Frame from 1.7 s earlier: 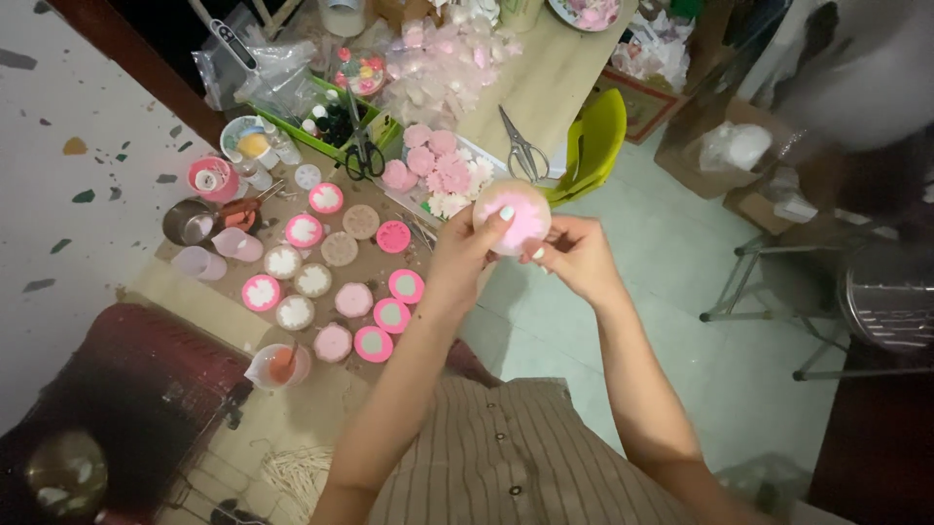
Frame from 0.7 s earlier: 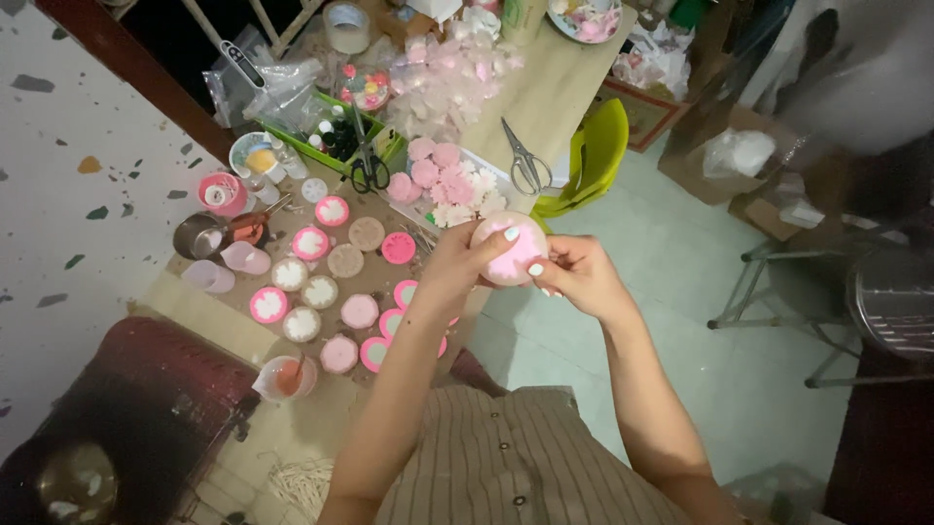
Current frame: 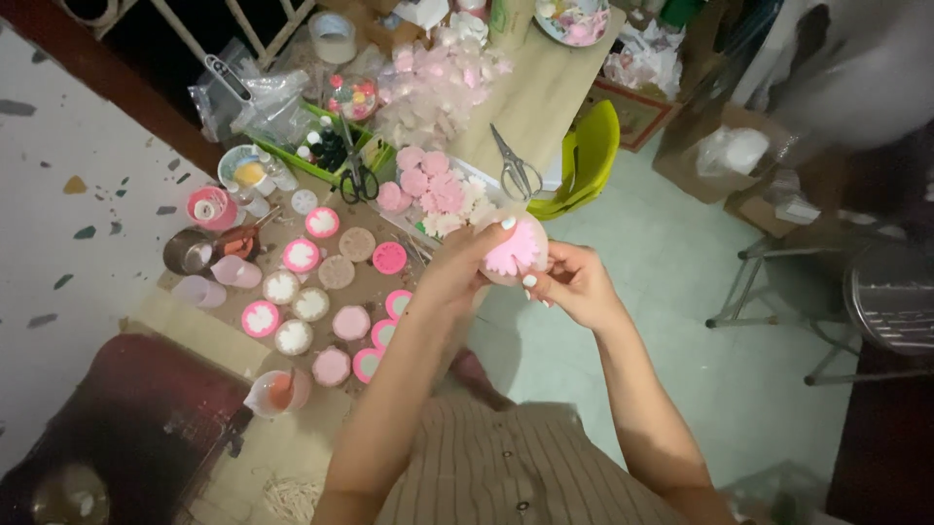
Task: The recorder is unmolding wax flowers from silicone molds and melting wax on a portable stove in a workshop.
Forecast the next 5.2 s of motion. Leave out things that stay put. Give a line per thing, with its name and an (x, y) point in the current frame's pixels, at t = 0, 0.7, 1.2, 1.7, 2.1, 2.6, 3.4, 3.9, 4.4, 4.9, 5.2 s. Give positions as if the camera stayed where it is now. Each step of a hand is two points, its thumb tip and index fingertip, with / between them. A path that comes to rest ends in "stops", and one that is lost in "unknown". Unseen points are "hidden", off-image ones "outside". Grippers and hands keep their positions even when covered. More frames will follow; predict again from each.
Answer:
translucent beige silicone mold: (514, 246) (561, 210) (574, 177) (583, 167) (560, 175) (499, 175) (295, 217) (284, 237) (294, 244) (300, 260) (338, 238)
pink wax flower: (512, 248) (559, 213) (572, 180) (581, 170) (564, 185) (508, 182) (493, 165) (502, 170) (483, 182) (410, 199) (415, 195)
left hand: (501, 225)/(516, 226) (539, 192)/(544, 190) (555, 169)/(564, 171) (558, 169)/(562, 161) (533, 177)/(544, 176) (487, 189)/(491, 179) (264, 228)/(275, 218) (254, 248)/(263, 240) (265, 255)/(275, 247) (270, 272)/(277, 263) (308, 254)/(318, 243)
right hand: (530, 277)/(526, 269) (596, 187)/(582, 184) (608, 162)/(609, 146) (567, 188)/(598, 135) (546, 196)/(575, 142) (492, 196)/(516, 152) (496, 166)/(494, 164) (508, 174)/(512, 164) (494, 185)/(496, 175) (417, 196)/(416, 187) (421, 194)/(414, 184)

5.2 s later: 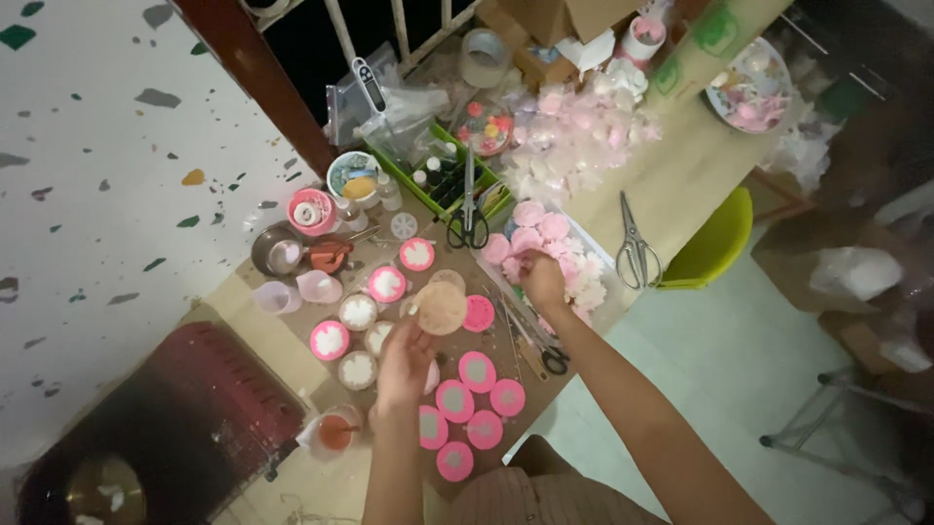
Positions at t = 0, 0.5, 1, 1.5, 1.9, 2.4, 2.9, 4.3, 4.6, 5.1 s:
translucent beige silicone mold: (439, 308) (404, 303) (270, 451) (231, 488) (235, 496) (255, 487) (344, 506) (475, 497) stops
pink wax flower: (515, 267) (494, 270) stops
left hand: (408, 319)/(418, 307) (379, 323)/(382, 312) (245, 488)/(256, 462) outside/(218, 502) outside/(220, 508) (225, 514)/(234, 501) (330, 504)/(328, 485) (473, 494)/(452, 480) stops
right hand: (523, 269)/(519, 258) (505, 298)/(504, 292) (475, 365)/(472, 355) (418, 477)/(411, 470) (409, 476)/(408, 473) (397, 454)/(390, 446) outside/(365, 521) outside/(530, 520) outside/(514, 524) (495, 523)/(501, 486)

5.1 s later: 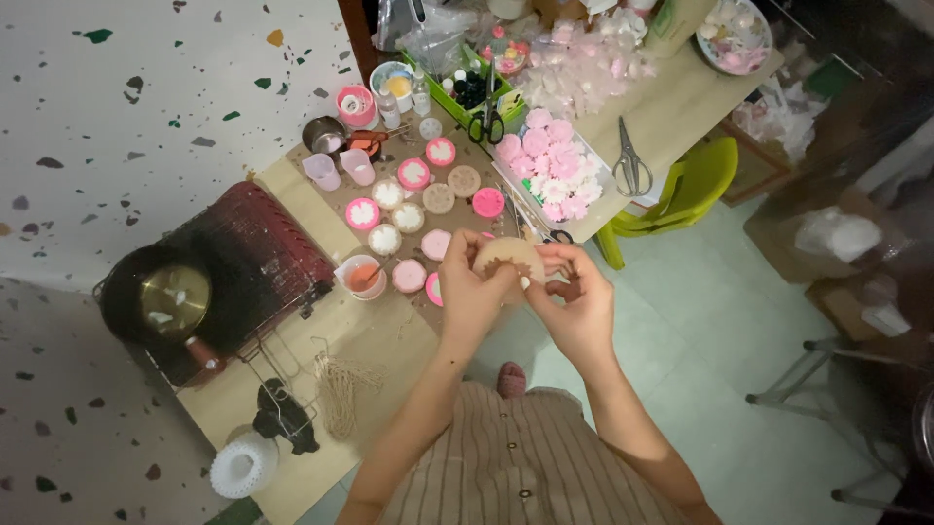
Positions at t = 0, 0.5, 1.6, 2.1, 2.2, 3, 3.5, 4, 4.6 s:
translucent beige silicone mold: (509, 267) (524, 261) (519, 255) (503, 255) (502, 255) (501, 251) (474, 238) (468, 227) (492, 202)
left hand: (508, 264)/(489, 250) (500, 267)/(502, 243) (514, 279)/(506, 257) (495, 273)/(488, 257) (490, 269)/(486, 253) (460, 277)/(450, 263) (367, 348)/(366, 350) (372, 360)/(366, 360) (246, 363)/(227, 373)
right hand: (528, 282)/(537, 250) (542, 272)/(557, 246) (527, 274)/(530, 268) (507, 271)/(508, 265) (507, 270)/(504, 265) (504, 240)/(508, 233) (465, 206)/(460, 195) (445, 200)/(433, 188) (377, 255)/(377, 251)

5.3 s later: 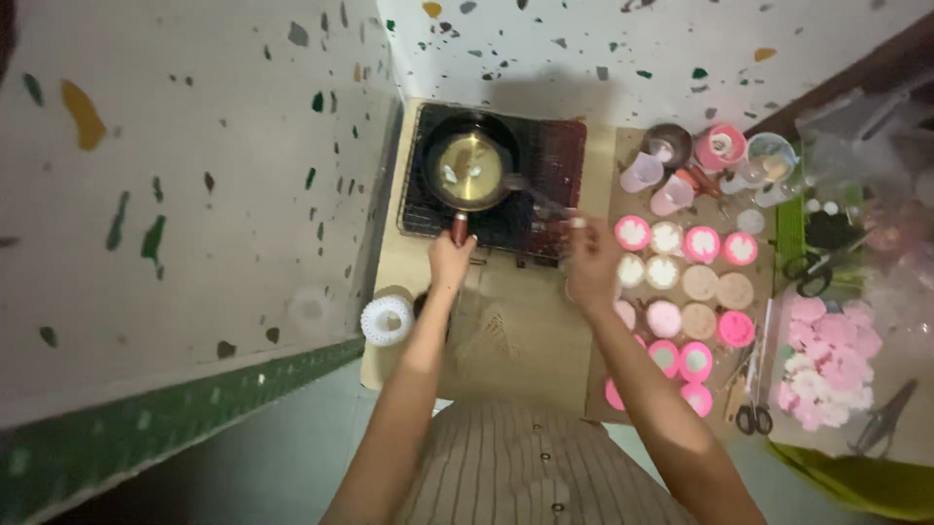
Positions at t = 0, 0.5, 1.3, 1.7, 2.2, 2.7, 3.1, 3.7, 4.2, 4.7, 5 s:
small metal spoon: (543, 197) (475, 163) (467, 200) (496, 161) (522, 161) (505, 135) (475, 157) (484, 147) (513, 169) (645, 278) (623, 289)
left hand: (473, 234)/(457, 241) (468, 239)/(453, 242) (509, 318)/(491, 310) (536, 314)/(523, 311) (556, 264)/(530, 261) (547, 247)/(529, 232) (546, 269)/(534, 249) (508, 334)/(504, 316) (490, 360)/(489, 357) (485, 418)/(487, 423) (487, 416)/(480, 422)
right hand: (576, 225)/(570, 218) (490, 179)/(486, 167) (486, 210)/(483, 201) (514, 176)/(512, 165) (547, 190)/(540, 177) (529, 159)/(523, 147) (498, 164)/(495, 160) (504, 160)/(500, 149) (534, 206)/(531, 190) (682, 286)/(673, 284) (635, 312)/(639, 299)

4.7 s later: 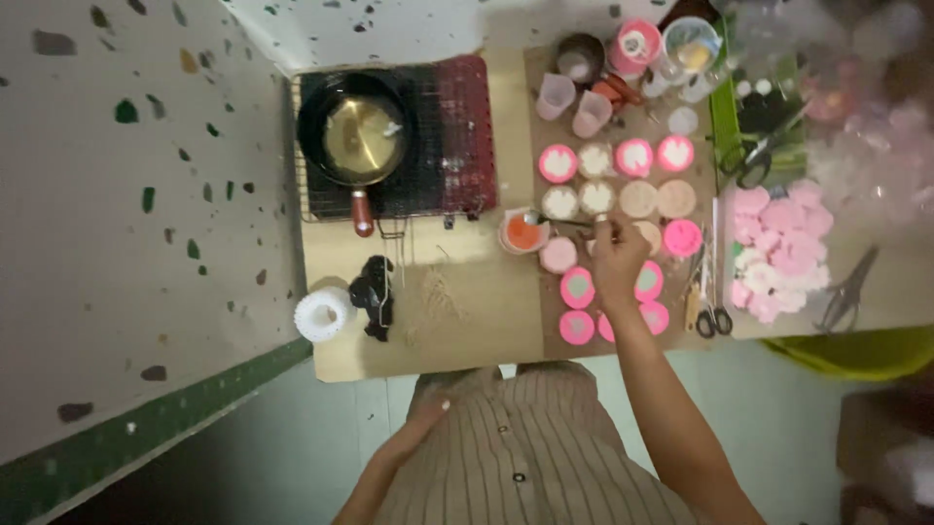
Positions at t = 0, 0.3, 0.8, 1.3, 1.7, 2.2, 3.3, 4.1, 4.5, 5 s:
translucent beige silicone mold: (597, 198) (597, 198) (597, 198) (592, 193) (610, 208) (685, 275) (709, 285) (726, 281) (716, 287) (728, 274)
white wax flower: (597, 197) (597, 197) (597, 197) (591, 192) (620, 220) (681, 281) (710, 285) (725, 280) (715, 287) (727, 274)
left hand: (446, 399)/(456, 399) (453, 393)/(452, 398) (439, 337)/(439, 345) (494, 337)/(489, 317) (572, 262)/(580, 262) (738, 292)/(727, 272) (770, 308)/(776, 285) (792, 306)/(799, 281) (777, 301)/(768, 283) (806, 295)/(778, 269)
right hand: (602, 220)/(595, 219) (571, 255)/(574, 240) (659, 249)/(662, 248) (594, 209)/(624, 168) (624, 230)/(645, 196) (743, 272)/(730, 279) (777, 295)/(750, 290) (807, 304)/(775, 302) (774, 312)/(766, 324) (769, 308)/(765, 306)

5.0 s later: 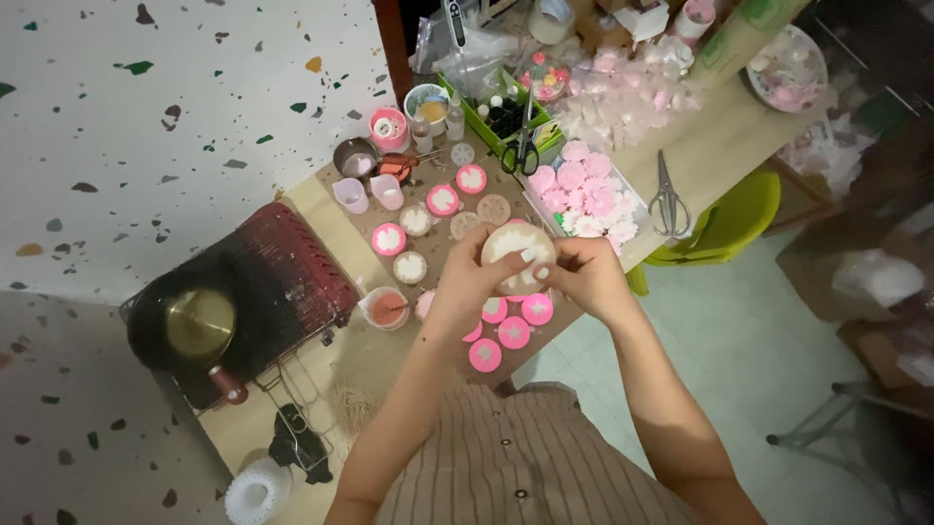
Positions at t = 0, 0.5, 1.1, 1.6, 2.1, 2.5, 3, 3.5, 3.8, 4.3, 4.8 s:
translucent beige silicone mold: (517, 257) (523, 264) (523, 262) (524, 263) (538, 253) (534, 265) (530, 274) (533, 300) (518, 285) (411, 288) (326, 322)
white wax flower: (517, 257) (526, 260) (522, 261) (521, 266) (541, 271) (542, 273) (554, 268) (595, 240) (597, 210) (576, 198) (536, 201)
left hand: (522, 254)/(514, 241) (523, 261)/(527, 247) (515, 247)/(525, 246) (510, 250)/(530, 248) (517, 243)/(531, 244) (506, 249)/(514, 254) (501, 269)/(513, 272) (508, 296)/(519, 301) (489, 285)/(501, 285) (384, 296)/(390, 291) (294, 338)/(308, 325)
right hand: (542, 268)/(540, 267) (555, 272)/(547, 271) (542, 292)/(538, 275) (549, 292)/(546, 276) (529, 286)/(549, 238) (520, 292)/(547, 236) (516, 299)/(545, 247) (552, 277)/(563, 248) (601, 216)/(593, 225) (592, 193)/(596, 198) (458, 363)/(458, 357)

